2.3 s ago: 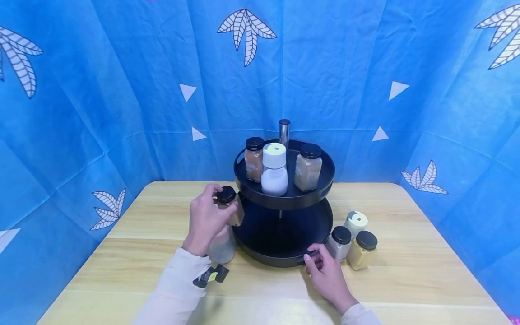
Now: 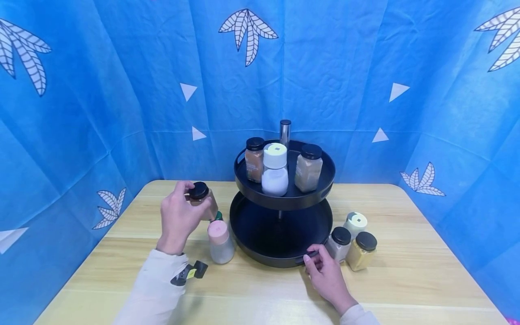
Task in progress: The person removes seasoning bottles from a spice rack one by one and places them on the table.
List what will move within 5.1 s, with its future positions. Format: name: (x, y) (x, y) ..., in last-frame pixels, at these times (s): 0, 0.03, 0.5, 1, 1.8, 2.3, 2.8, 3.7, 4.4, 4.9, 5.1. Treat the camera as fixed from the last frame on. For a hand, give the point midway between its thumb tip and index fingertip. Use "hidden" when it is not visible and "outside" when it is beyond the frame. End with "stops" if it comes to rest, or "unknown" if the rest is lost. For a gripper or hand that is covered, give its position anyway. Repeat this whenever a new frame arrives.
small black-lidded jar of tan spice: (204, 202) (203, 202) (198, 205) (194, 208) (194, 216) (196, 222) (195, 228) (198, 234) stops
left hand: (197, 193) (196, 193) (190, 195) (186, 198) (185, 206) (188, 212) (190, 218) (193, 226) stops

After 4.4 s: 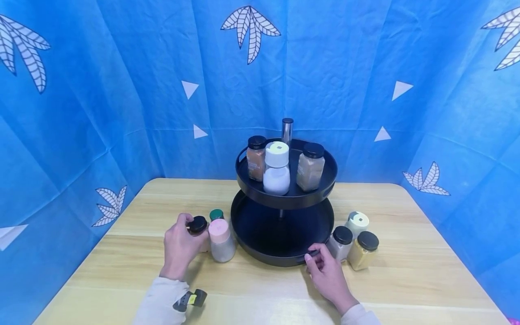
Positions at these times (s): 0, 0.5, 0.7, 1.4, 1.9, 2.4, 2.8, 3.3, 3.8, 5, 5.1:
left hand: (195, 226) (196, 227) (196, 228) (192, 214) (205, 203) (244, 199) (267, 197) (272, 197) stops
right hand: (304, 256) (304, 256) (303, 257) (315, 250) (328, 235) (337, 201) (330, 175) (317, 160) (309, 159) stops

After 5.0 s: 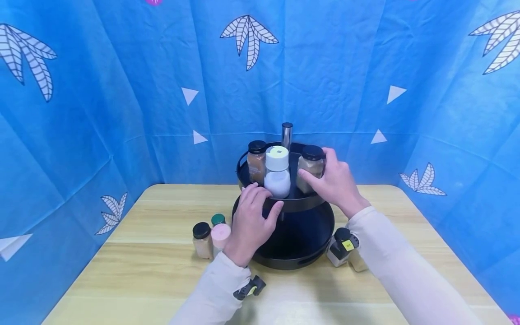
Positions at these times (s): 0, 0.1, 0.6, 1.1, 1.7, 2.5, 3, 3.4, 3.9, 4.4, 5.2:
large black-lidded jar of gray-beige spice: (310, 169) (311, 169) (312, 166) (315, 164) (318, 161) (321, 160) (327, 159) (332, 158) (337, 159) (345, 161) (354, 167)
right hand: (308, 161) (309, 161) (311, 158) (313, 156) (316, 152) (320, 152) (326, 150) (331, 149) (336, 150) (345, 153) (355, 159)

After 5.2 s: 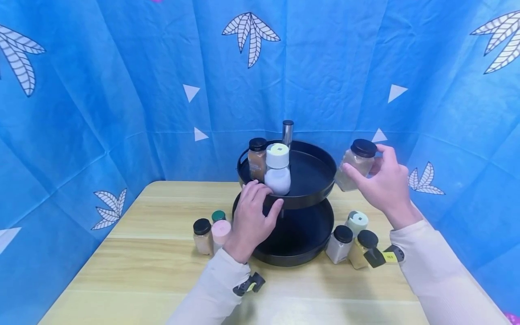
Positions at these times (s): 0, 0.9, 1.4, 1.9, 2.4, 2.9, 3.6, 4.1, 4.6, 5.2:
large black-lidded jar of gray-beige spice: (356, 165) (357, 174) (358, 180) (359, 184) (360, 187) (362, 192) (370, 197) (375, 200) (380, 204) (386, 209)
right hand: (357, 157) (358, 166) (360, 173) (361, 176) (362, 179) (363, 185) (371, 188) (378, 191) (382, 195) (388, 200)

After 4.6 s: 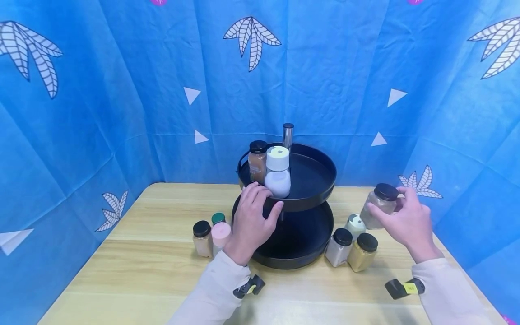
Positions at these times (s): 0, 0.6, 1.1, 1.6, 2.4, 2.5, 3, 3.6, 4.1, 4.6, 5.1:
large black-lidded jar of gray-beige spice: (379, 207) (384, 212) (387, 215) (386, 219) (385, 227) (384, 228) (383, 230) (380, 232) (379, 234) stops
right hand: (381, 197) (387, 202) (390, 206) (390, 210) (384, 221) (384, 221) (383, 224) (380, 227) (378, 229) stops

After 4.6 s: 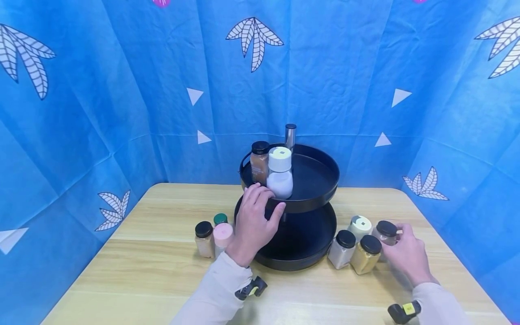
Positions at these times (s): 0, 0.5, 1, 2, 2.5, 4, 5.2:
left hand: (276, 200) (276, 200) (276, 200) (276, 201) (277, 201) (280, 201) (280, 169)
right hand: (384, 233) (383, 235) (382, 236) (397, 226) (390, 206) (314, 193) (315, 195)

